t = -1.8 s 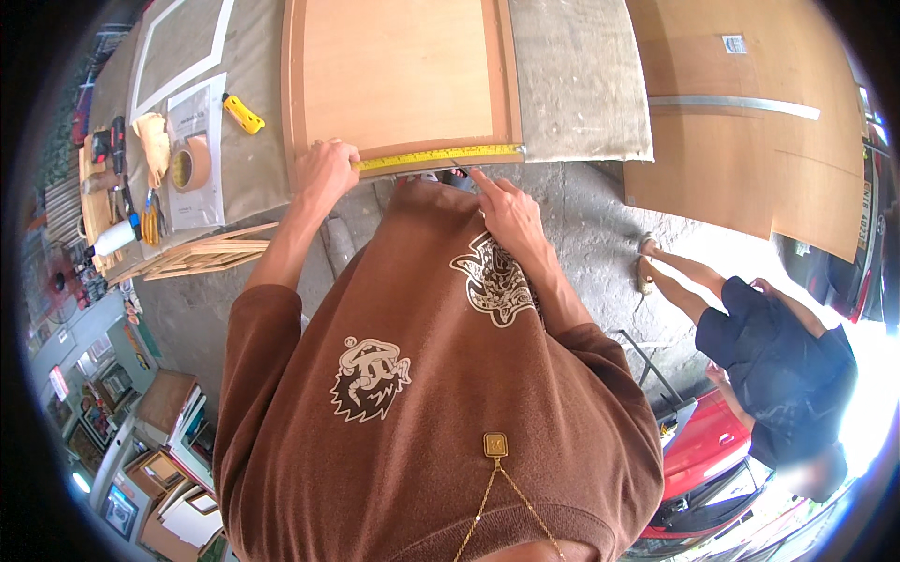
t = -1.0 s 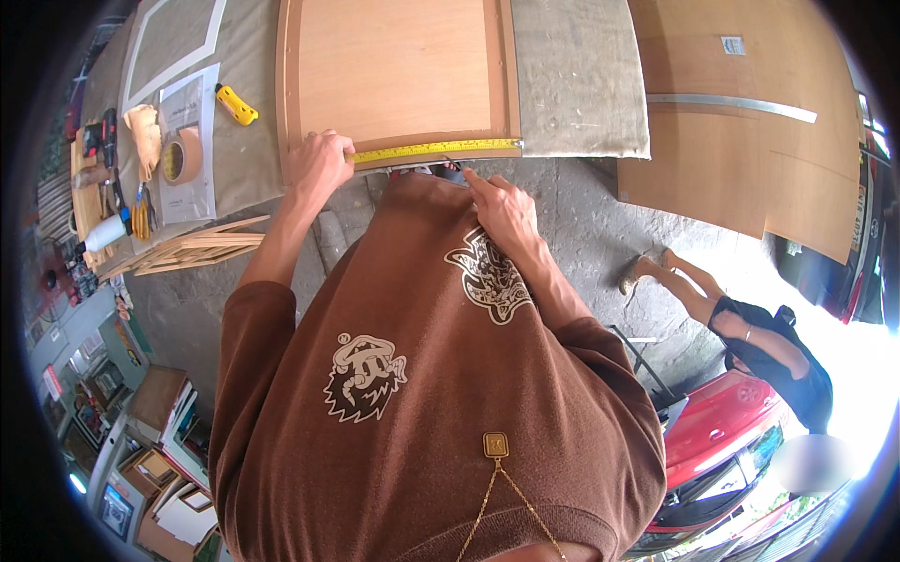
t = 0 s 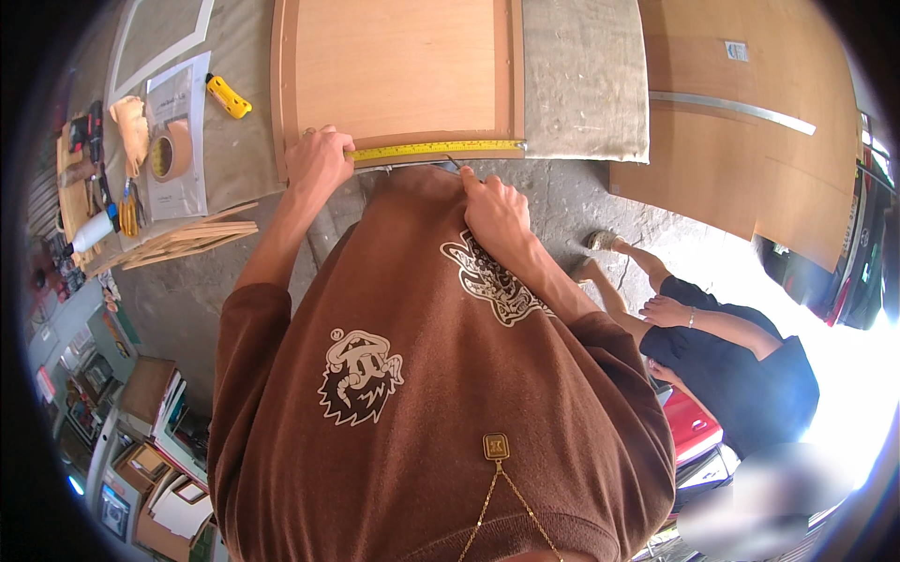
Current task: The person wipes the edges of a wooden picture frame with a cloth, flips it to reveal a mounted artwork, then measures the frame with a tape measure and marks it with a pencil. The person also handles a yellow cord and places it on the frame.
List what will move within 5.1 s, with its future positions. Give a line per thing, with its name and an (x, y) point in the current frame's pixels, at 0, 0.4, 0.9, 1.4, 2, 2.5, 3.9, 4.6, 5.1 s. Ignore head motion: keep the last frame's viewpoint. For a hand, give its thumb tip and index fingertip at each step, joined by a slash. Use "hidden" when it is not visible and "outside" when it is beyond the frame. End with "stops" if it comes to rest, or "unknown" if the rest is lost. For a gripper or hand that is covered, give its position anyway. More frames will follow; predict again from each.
yellow tape measure: (419, 148) (418, 149) (422, 154) (421, 151) (419, 142) outside stops
black-handled pointed marking tool: (456, 164) (454, 162) (448, 158) (468, 165) (550, 116) outside outside outside outside
left hand: (340, 155)/(347, 152) (339, 154)/(346, 153) (343, 153)/(350, 154) (341, 150)/(347, 149) (340, 140)/(344, 136) outside outside outside outside
right hand: (479, 199)/(470, 168) (470, 192)/(468, 173) (464, 188)/(465, 185) (491, 188)/(496, 177) (530, 129)/(541, 124) outside outside outside outside

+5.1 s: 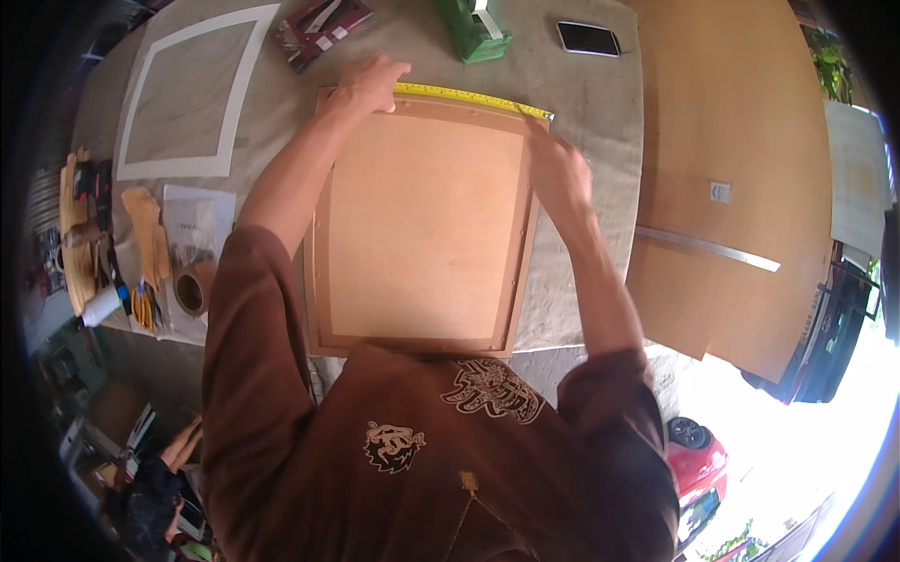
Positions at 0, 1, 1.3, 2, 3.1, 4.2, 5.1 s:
yellow tape measure: (453, 94) (224, 325) (181, 293) (195, 265) (194, 529) hidden hidden
black-handled pointed marking tool: (529, 121) (359, 315) (247, 269) (231, 291) (230, 310) hidden hidden
left hand: (385, 89)/(407, 61) (219, 349)/(205, 326) (176, 316)/(164, 300) (185, 290)/(170, 270) unknown
right hand: (540, 144)/(529, 121) (376, 301)/(362, 273) (270, 264)/(262, 246) (259, 288)/(250, 273) (314, 329)/(324, 314) (480, 404)/(483, 403) (650, 335)/(647, 332)

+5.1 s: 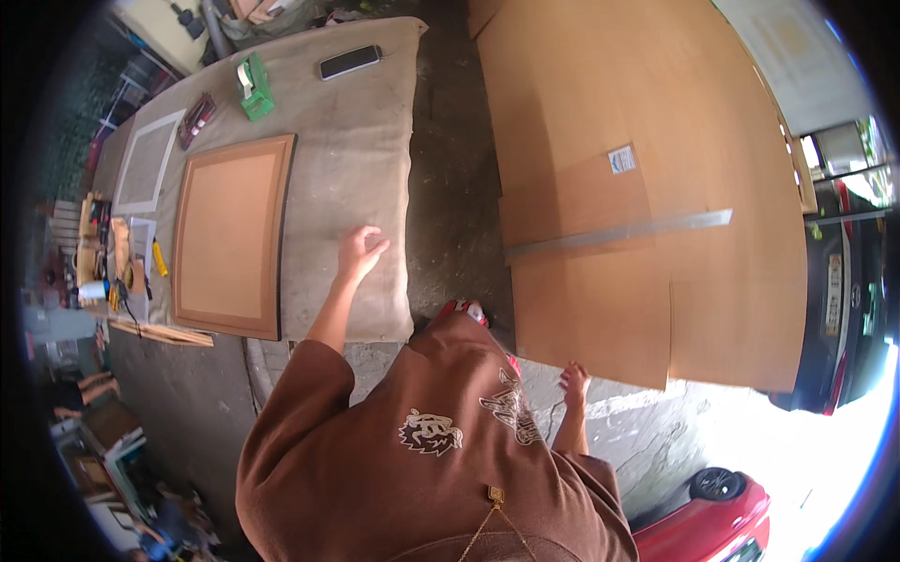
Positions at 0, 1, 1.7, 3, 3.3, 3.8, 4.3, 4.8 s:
left hand: (386, 242)/(375, 231) (323, 114)/(321, 89) (342, 84)/(314, 70) outside outside outside outside outside
right hand: (571, 361)/(570, 360) (540, 157)/(538, 161) (492, 14)/(496, 20) outside outside outside outside outside

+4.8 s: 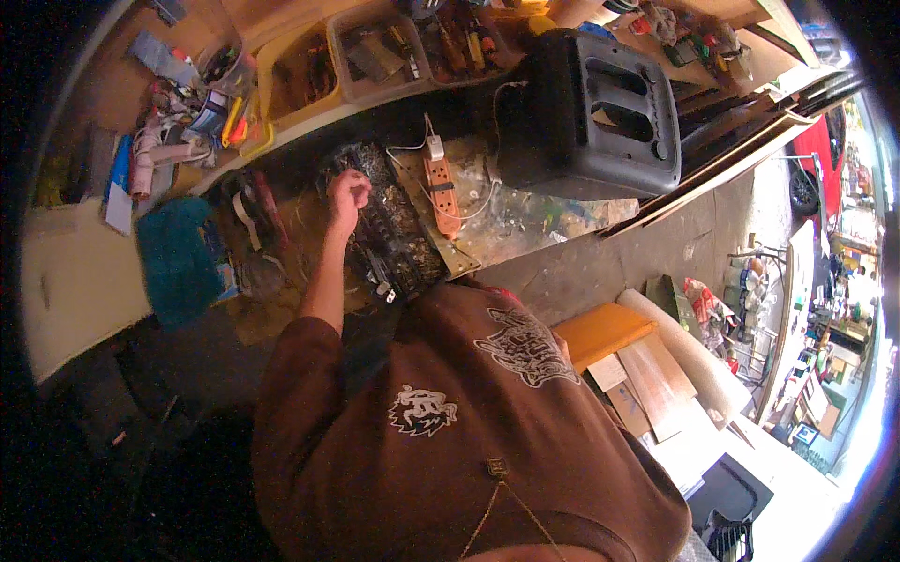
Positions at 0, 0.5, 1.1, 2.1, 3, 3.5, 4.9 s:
left hand: (361, 178)/(364, 183) (375, 159)/(367, 152) (351, 152)/(353, 154) (369, 161)/(364, 159) (571, 285)/(554, 275) (579, 280)/(572, 271) (580, 255)/(575, 247)
right hand: (542, 333)/(538, 332) (540, 347)/(538, 345) (538, 352)/(536, 349) (533, 352)/(532, 350) (606, 354)/(605, 350) outside unknown

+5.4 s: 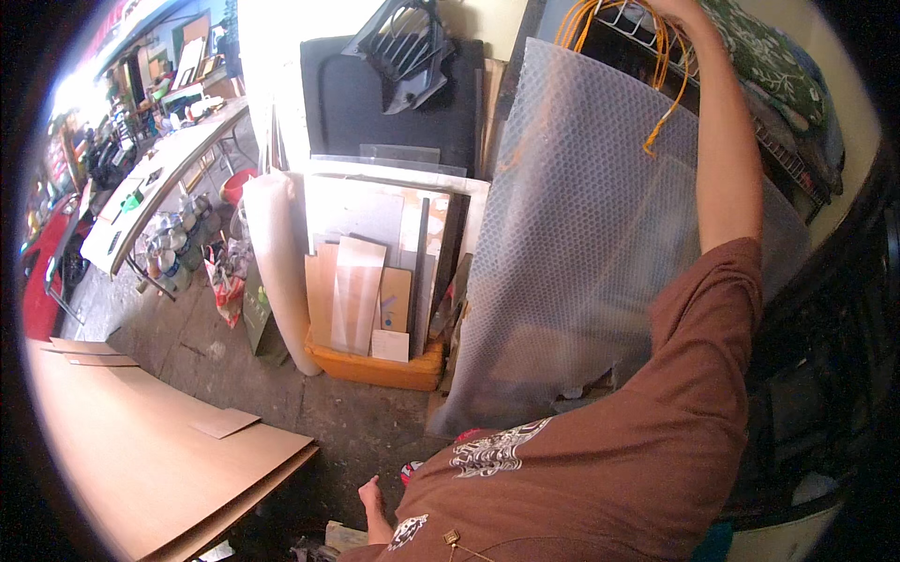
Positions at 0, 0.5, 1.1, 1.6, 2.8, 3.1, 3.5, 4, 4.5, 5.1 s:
yellow cord: (647, 11) (650, 16) (647, 12) (637, 5) outside outside (354, 115) (276, 277) (198, 306) (153, 260)
left hand: (376, 476)/(378, 484) (387, 481)/(386, 489) (393, 483)/(393, 491) (392, 483)/(394, 491) (389, 473)/(389, 481) (394, 466)/(395, 474) (331, 420)/(352, 429) (289, 427)/(306, 441) (175, 451)/(184, 464) (138, 390)/(142, 394)
right hand: outside outside outside outside outside outside (348, 96)/(338, 93) (206, 212)/(219, 199) (214, 163)/(223, 161) (164, 151)/(161, 157)

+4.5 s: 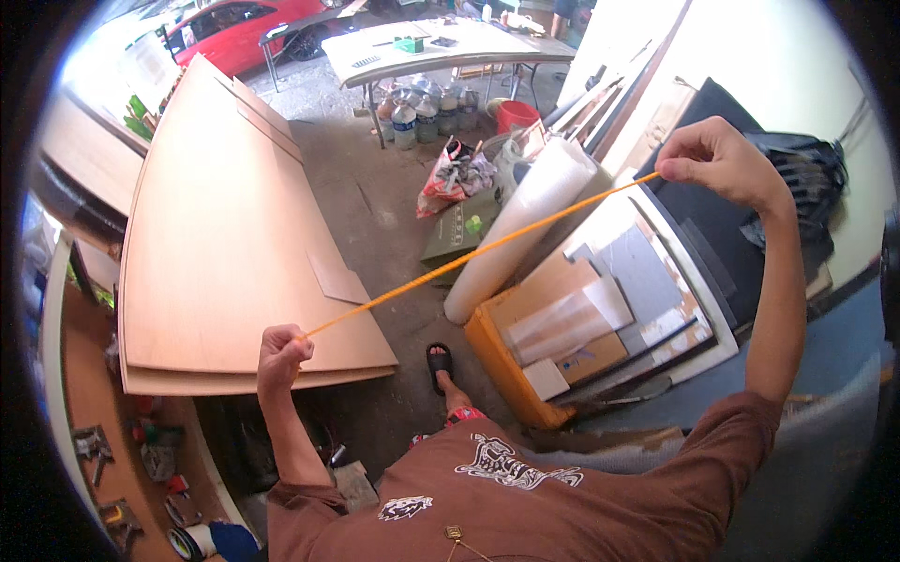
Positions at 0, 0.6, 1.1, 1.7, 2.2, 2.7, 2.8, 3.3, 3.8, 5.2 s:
yellow cord: (478, 251) (424, 107) (339, 41) (323, 41) (326, 42) (344, 38) (351, 38) (381, 45) (386, 23) (345, 13)
left hand: (300, 339)/(297, 353) (300, 216)/(300, 223) (238, 112)/(238, 126) (248, 75)/(249, 81) (270, 57)/(268, 61) (306, 36)/(305, 37) (318, 32)/(317, 33) (373, 34)/(373, 35) (373, 12)/(374, 13) (363, 18)/(362, 19)
right hand: (662, 169)/(665, 173) (529, 45)/(518, 46) (415, 11)/(403, 8) (383, 21)/(381, 18) (377, 32)/(379, 33) (388, 44)/(390, 44) (390, 48)/(393, 49) (392, 60)/(395, 63) (358, 43)/(360, 46) (359, 11)/(360, 12)

